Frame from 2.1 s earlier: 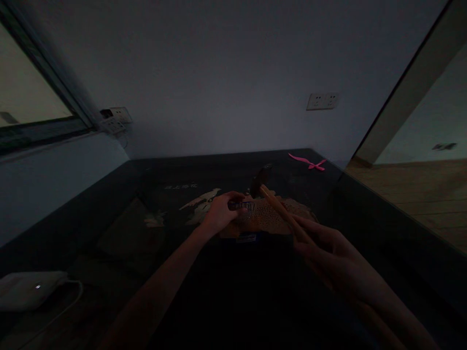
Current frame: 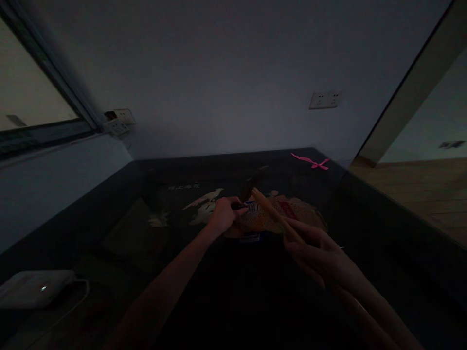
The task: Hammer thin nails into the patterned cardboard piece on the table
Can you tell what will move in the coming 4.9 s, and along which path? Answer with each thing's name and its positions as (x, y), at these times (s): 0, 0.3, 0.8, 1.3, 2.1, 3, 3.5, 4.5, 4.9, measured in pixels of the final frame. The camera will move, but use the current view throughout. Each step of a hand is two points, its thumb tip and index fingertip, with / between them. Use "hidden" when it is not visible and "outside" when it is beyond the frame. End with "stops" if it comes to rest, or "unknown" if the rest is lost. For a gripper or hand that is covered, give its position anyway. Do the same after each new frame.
wooden-handled hammer: (283, 224) (293, 227) (295, 226) (290, 226) (290, 225) (294, 225) (300, 223) (322, 232) (364, 264)
left hand: (247, 209)/(247, 208) (241, 213)/(244, 205) (237, 210)/(238, 209) (254, 212)/(255, 207) (255, 210)/(253, 208) (255, 211)/(254, 209) (255, 211)/(252, 210) (254, 206)/(252, 190) (240, 237)/(233, 202)
right hand: (284, 243)/(275, 220) (295, 243)/(285, 220) (295, 240)/(286, 218) (291, 241)/(283, 218) (292, 243)/(282, 219) (295, 243)/(285, 220) (300, 242)/(291, 219) (331, 259)/(317, 230) (373, 309)/(340, 260)

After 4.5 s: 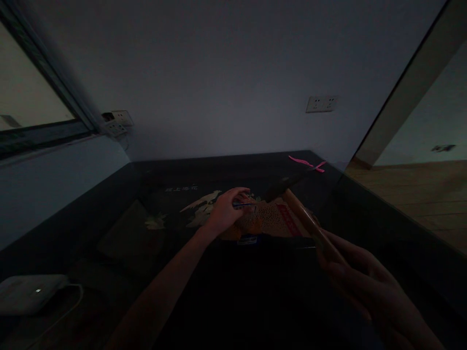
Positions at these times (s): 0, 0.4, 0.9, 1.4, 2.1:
wooden-handled hammer: (317, 233) (356, 265) (352, 280) (331, 263) (304, 232)
patterned brown cardboard piece: (267, 220) (267, 220) (278, 218) (307, 196) (324, 184)
small blue labeled box: (247, 240) (247, 240) (251, 240) (282, 217) (300, 205)
left hand: (251, 208)/(249, 192) (237, 239)/(230, 204) (243, 238)/(238, 207) (275, 216)/(266, 190) (298, 203)/(284, 177)
right hand: (324, 261)/(312, 232) (365, 310)/(334, 261) (361, 295)/(340, 275) (334, 267)/(327, 258) (302, 236)/(297, 231)

